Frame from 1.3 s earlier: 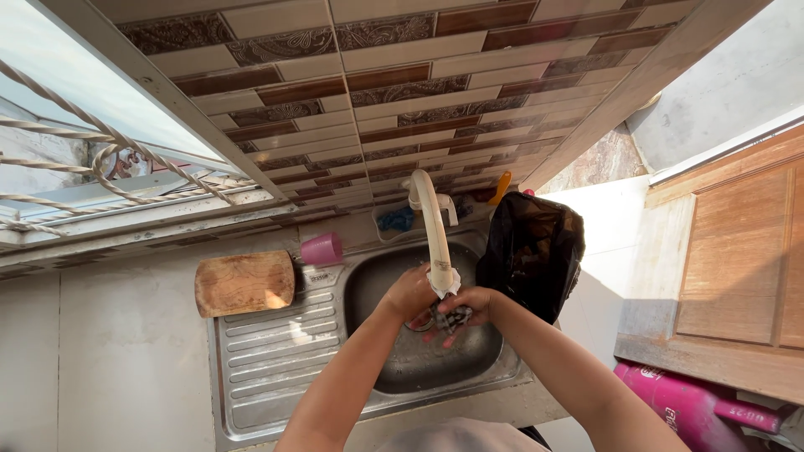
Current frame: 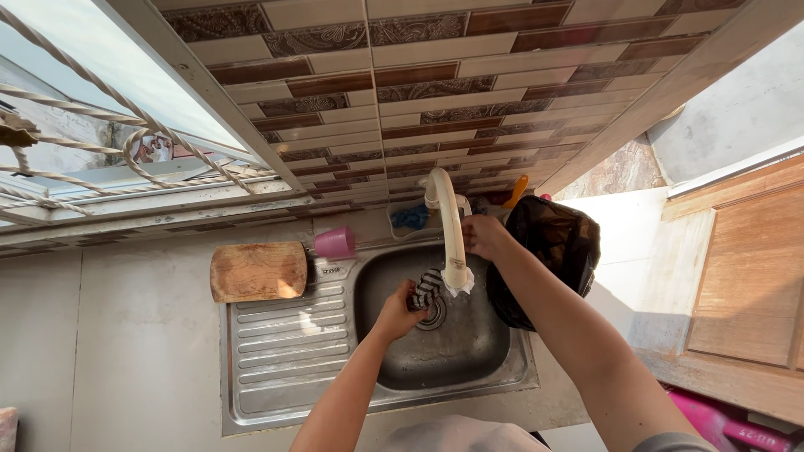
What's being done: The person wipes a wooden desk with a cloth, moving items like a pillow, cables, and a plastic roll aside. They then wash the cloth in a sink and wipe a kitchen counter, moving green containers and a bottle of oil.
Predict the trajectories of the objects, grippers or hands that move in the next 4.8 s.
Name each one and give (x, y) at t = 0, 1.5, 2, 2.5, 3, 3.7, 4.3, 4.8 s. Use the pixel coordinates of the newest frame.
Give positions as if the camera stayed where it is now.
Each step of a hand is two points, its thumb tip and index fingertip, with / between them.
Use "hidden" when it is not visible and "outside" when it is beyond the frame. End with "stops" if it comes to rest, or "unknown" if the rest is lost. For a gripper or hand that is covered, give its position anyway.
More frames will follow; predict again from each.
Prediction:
striped cloth: (426, 290) (440, 306) (452, 308) (464, 312) (415, 380) outside outside outside
left hand: (430, 314)/(420, 288) (450, 325)/(445, 319) (441, 350)/(428, 324) (442, 359)/(430, 333) (434, 403)/(407, 378) outside outside outside
right hand: (458, 221)/(459, 225) (451, 315)/(448, 292) (465, 330)/(456, 289) (463, 337)/(469, 302) (418, 385)/(411, 358) outside outside outside

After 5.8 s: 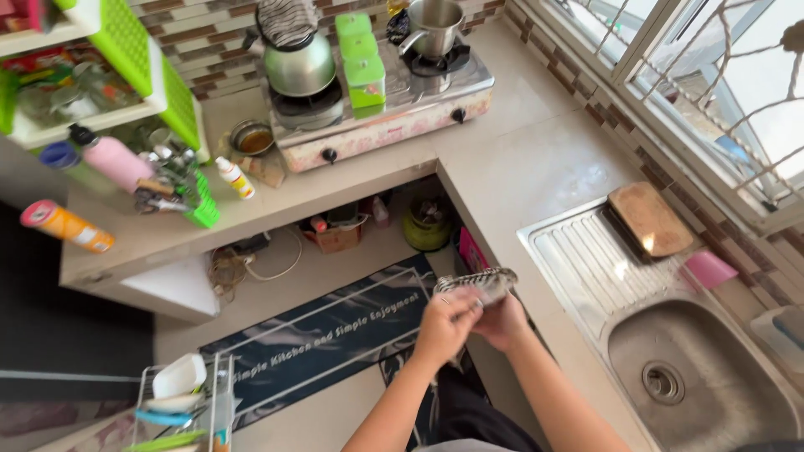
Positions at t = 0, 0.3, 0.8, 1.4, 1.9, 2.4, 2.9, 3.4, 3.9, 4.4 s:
striped cloth: (477, 285) (475, 217) (452, 135) (420, 111) (409, 86) (372, 78) (366, 12) (343, 18) (334, 30) (339, 25)
green lid with clear knob: (364, 72) (364, 72) (364, 72) (368, 71) (365, 54) (350, 46) (319, 23) (320, 29) (311, 22) (325, 34)
left hand: (479, 308)/(482, 298) (482, 250)/(492, 240) (407, 139)/(404, 133) (368, 81)/(361, 63) (370, 60)/(364, 50) (319, 25)/(351, 26) (301, 6)/(329, 5) (296, 7)/(315, 1) (298, 15)/(308, 14) (315, 8)/(330, 11)
right hand: (492, 277)/(479, 285) (498, 203)/(488, 211) (460, 106)/(459, 119) (425, 99)/(432, 109) (399, 75)/(405, 85) (364, 50)/(370, 65) (367, 21)/(367, 17) (345, 46)/(336, 19) (343, 70)/(322, 37) (349, 54)/(331, 20)

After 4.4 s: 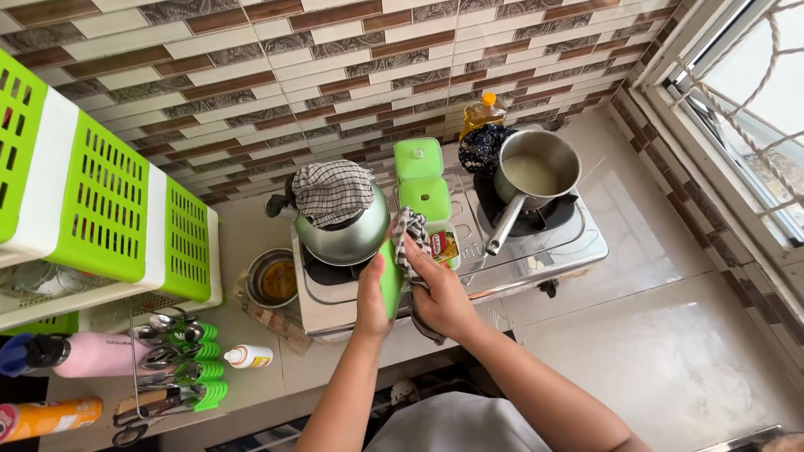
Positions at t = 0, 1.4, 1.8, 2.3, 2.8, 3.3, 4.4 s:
striped cloth: (411, 245) (423, 280) (477, 328) (461, 299) (457, 297) (482, 300) (503, 292)
green lid with clear knob: (389, 276) (386, 240) (434, 267) (437, 246) (432, 245) (435, 242) (440, 242)
left hand: (378, 243)/(400, 229) (354, 232)/(381, 208) (405, 241)/(431, 234) (425, 244)/(415, 233) (435, 259)/(418, 236) (443, 268)/(431, 239) (445, 243)/(433, 233)
right hand: (422, 288)/(399, 241) (432, 335)/(404, 288) (464, 282)/(461, 282) (454, 262)/(462, 276) (453, 263)/(458, 258) (473, 264)/(474, 262) (506, 255)/(508, 257)

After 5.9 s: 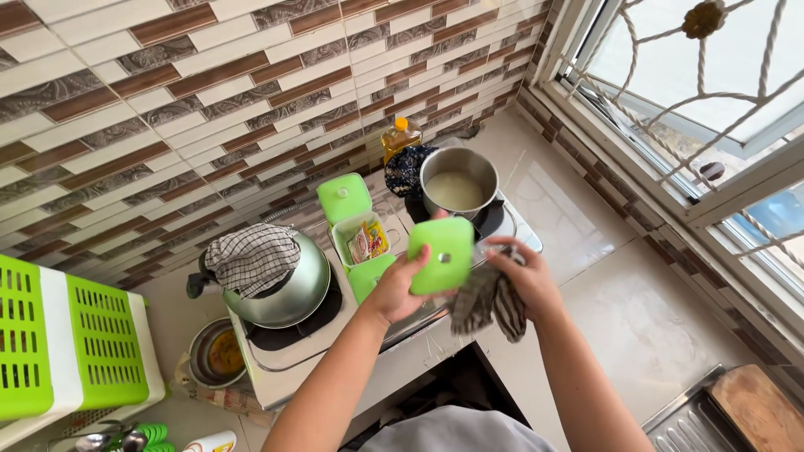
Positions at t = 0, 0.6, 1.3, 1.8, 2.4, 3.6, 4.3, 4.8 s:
striped cloth: (490, 300) (512, 246) (506, 250) (469, 271) (507, 274) (496, 241) (495, 257) (493, 261)
green lid with a hole: (441, 255) (494, 255) (485, 251) (448, 234) (489, 256) (366, 231) (366, 238) (367, 239)
left hand: (434, 239)/(445, 224) (478, 240)/(508, 220) (457, 230)/(484, 203) (421, 233)/(424, 201) (442, 234)/(477, 202) (374, 259)/(360, 234) (370, 256)/(362, 237) (368, 254)/(363, 237)
right hand: (482, 256)/(489, 247) (501, 250)/(506, 223) (501, 242)/(501, 217) (468, 286)/(463, 260) (521, 248)/(520, 226) (525, 203)/(515, 212) (523, 221)/(514, 231) (523, 224)/(514, 234)

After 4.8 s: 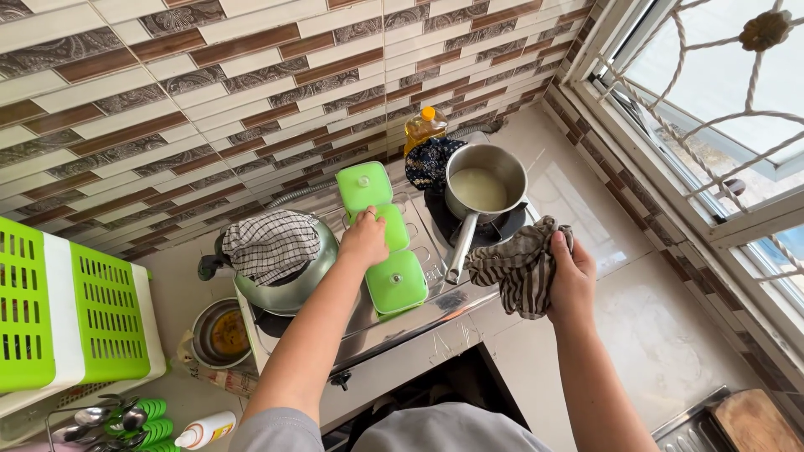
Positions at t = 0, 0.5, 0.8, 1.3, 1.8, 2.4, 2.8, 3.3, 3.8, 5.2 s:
striped cloth: (520, 265) (531, 278) (538, 276) (503, 279) (526, 253) (509, 238) (501, 251) (483, 289) (497, 286) (569, 246)
green lid with clear knob: (364, 185) (365, 180) (387, 154) (485, 212) (464, 225) (487, 209) (491, 213) (498, 229) (485, 251) (368, 181)
left hand: (382, 243)/(378, 225) (362, 186)/(369, 178) (388, 177)/(388, 151) (460, 208)/(455, 165) (446, 195)/(477, 178) (447, 181)/(481, 164) (459, 190)/(492, 167) (520, 248)/(517, 195) (508, 279)/(512, 228) (370, 185)/(367, 177)
right hand: (555, 229)/(544, 239) (572, 244)/(561, 252) (564, 241)/(556, 248) (503, 238)/(507, 238) (537, 238)/(544, 223) (486, 275)/(485, 255) (479, 285)/(484, 262) (502, 256)/(510, 231) (522, 229)/(512, 222) (582, 212)/(583, 217)

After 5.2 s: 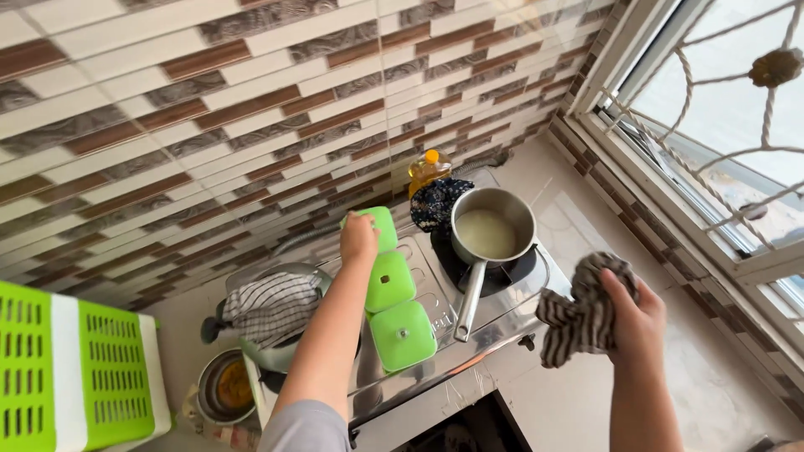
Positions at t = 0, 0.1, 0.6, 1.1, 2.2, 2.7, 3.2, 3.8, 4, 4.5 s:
striped cloth: (584, 310) (597, 317) (605, 330) (646, 353) (537, 192) (585, 173) (686, 333) (658, 438) (655, 439) hidden
left hand: (376, 233)/(373, 225) (374, 232)/(371, 225) (367, 236)/(366, 223) (550, 305)/(546, 289) (570, 183)/(571, 175) (577, 191)/(578, 187) (600, 234)/(605, 227) (636, 299)/(643, 295) (524, 281)/(533, 274) (388, 374)/(373, 373)
right hand: (596, 275)/(597, 278) (618, 283)/(613, 290) (631, 304)/(626, 309) (675, 331)/(676, 332) (517, 239)/(515, 211) (553, 196)/(571, 187) (632, 335)/(664, 333) (616, 450)/(648, 435) (609, 352)/(635, 336) (366, 229)/(367, 198)

